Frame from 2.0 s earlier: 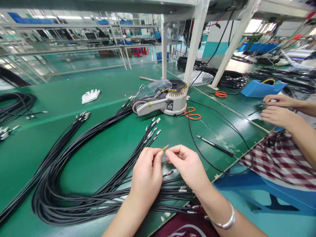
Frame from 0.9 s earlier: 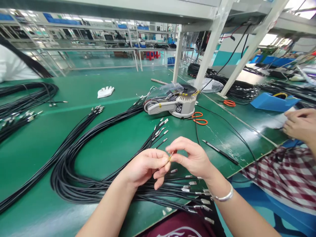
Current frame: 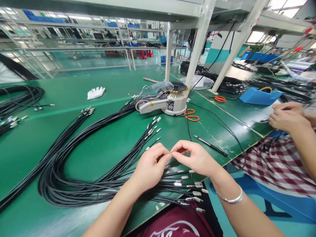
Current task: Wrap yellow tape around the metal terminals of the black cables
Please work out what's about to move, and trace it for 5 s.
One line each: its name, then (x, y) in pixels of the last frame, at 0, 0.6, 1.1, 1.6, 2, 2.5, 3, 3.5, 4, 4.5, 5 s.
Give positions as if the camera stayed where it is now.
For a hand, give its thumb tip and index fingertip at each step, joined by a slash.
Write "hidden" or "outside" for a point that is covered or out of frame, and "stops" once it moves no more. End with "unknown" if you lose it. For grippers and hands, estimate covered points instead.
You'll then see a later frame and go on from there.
black cable with metal terminal: (171, 153) (171, 158) (174, 159) (175, 167) hidden hidden hidden hidden hidden hidden hidden
piece of yellow tape: (169, 153) (172, 158) (174, 159) hidden hidden hidden hidden hidden hidden hidden hidden
left hand: (171, 155)/(171, 163) (166, 161)/(169, 164) (173, 160)/(174, 167) (173, 166)/(175, 172) (157, 140)/(157, 143) (163, 144)/(165, 142) (162, 145)/(166, 142) (159, 147)/(163, 143) (156, 147)/(161, 141) (157, 147)/(160, 145) (157, 149)/(161, 149)
right hand: (174, 155)/(173, 156) (176, 156)/(176, 160) (177, 158)/(177, 162) (178, 166)/(178, 171) (181, 153)/(179, 157) (165, 139)/(166, 142) (164, 140)/(165, 142) (173, 115)/(173, 120) (179, 91)/(177, 92) (169, 141)/(168, 144) (162, 147)/(162, 151)

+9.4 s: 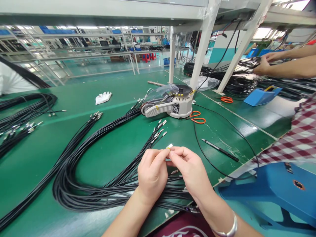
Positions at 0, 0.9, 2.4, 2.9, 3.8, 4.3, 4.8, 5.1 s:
left hand: (162, 156)/(171, 151) (162, 156)/(169, 150) (170, 153)/(170, 157) (172, 158)/(171, 159) (164, 157)/(171, 156) (163, 157)/(172, 152) (164, 155)/(170, 148) (166, 153)/(168, 151)

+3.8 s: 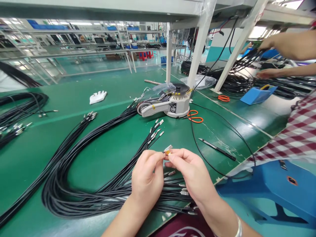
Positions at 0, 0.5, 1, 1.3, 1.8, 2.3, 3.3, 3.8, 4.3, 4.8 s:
left hand: (160, 159)/(167, 158) (159, 159)/(169, 153) (160, 157)/(166, 149) (162, 154)/(165, 153) (161, 155)/(164, 155) (160, 154)/(162, 154) (158, 160)/(166, 158) (157, 160)/(167, 155) (157, 160)/(167, 153) (157, 160)/(165, 151)

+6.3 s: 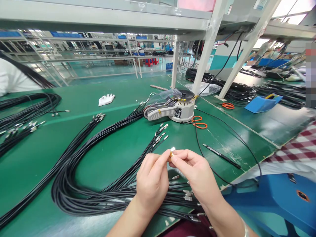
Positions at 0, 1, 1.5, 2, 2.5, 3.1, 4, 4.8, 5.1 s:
black cable with metal terminal: (172, 150) (170, 152) (170, 154) (170, 165) (177, 157) (182, 163) stops
piece of yellow tape: (171, 155) (169, 154) (169, 156) (169, 166) (176, 159) (179, 162) (182, 166) stops
left hand: (164, 162)/(172, 152) (168, 156)/(167, 163) (169, 157)/(169, 167) (171, 168)/(170, 176) (176, 162)/(177, 164) (181, 165)/(181, 173) (141, 181)/(143, 177) (181, 168)/(182, 175) (182, 166)/(181, 174)
right hand: (172, 157)/(172, 162) (171, 157)/(171, 162) (171, 158)/(172, 162) (172, 165)/(169, 165) (181, 156)/(180, 158) (185, 165)/(184, 166) (187, 166)/(186, 168) (186, 164)/(186, 167) (186, 163)/(186, 166)

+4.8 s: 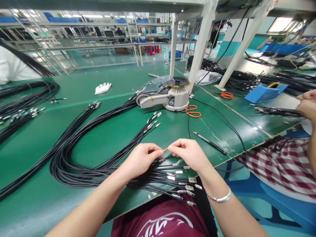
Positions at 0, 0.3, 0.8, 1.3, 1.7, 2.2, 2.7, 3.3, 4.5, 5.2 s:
black cable with metal terminal: (166, 150) (167, 149) (168, 149) (168, 152) (169, 154) (170, 155) (169, 167) (174, 165) hidden hidden
black cable with metal terminal: hidden hidden hidden hidden hidden hidden hidden (149, 130) (174, 146) (172, 142)
left hand: (163, 151)/(165, 158) (165, 150)/(165, 158) (167, 149)/(167, 156) (165, 154)/(165, 161) (167, 155)/(169, 160) (168, 155)/(169, 162) (156, 151)/(158, 154) (149, 138)/(151, 134) (173, 147)/(178, 151) (168, 146)/(169, 147)
right hand: (169, 148)/(170, 151) (170, 148)/(170, 151) (171, 149)/(170, 152) (172, 151)/(171, 155) (172, 153)/(171, 156) (172, 154)/(170, 156) (176, 168)/(176, 174) (182, 165)/(185, 173) (175, 145)/(176, 149) (175, 137)/(175, 141)

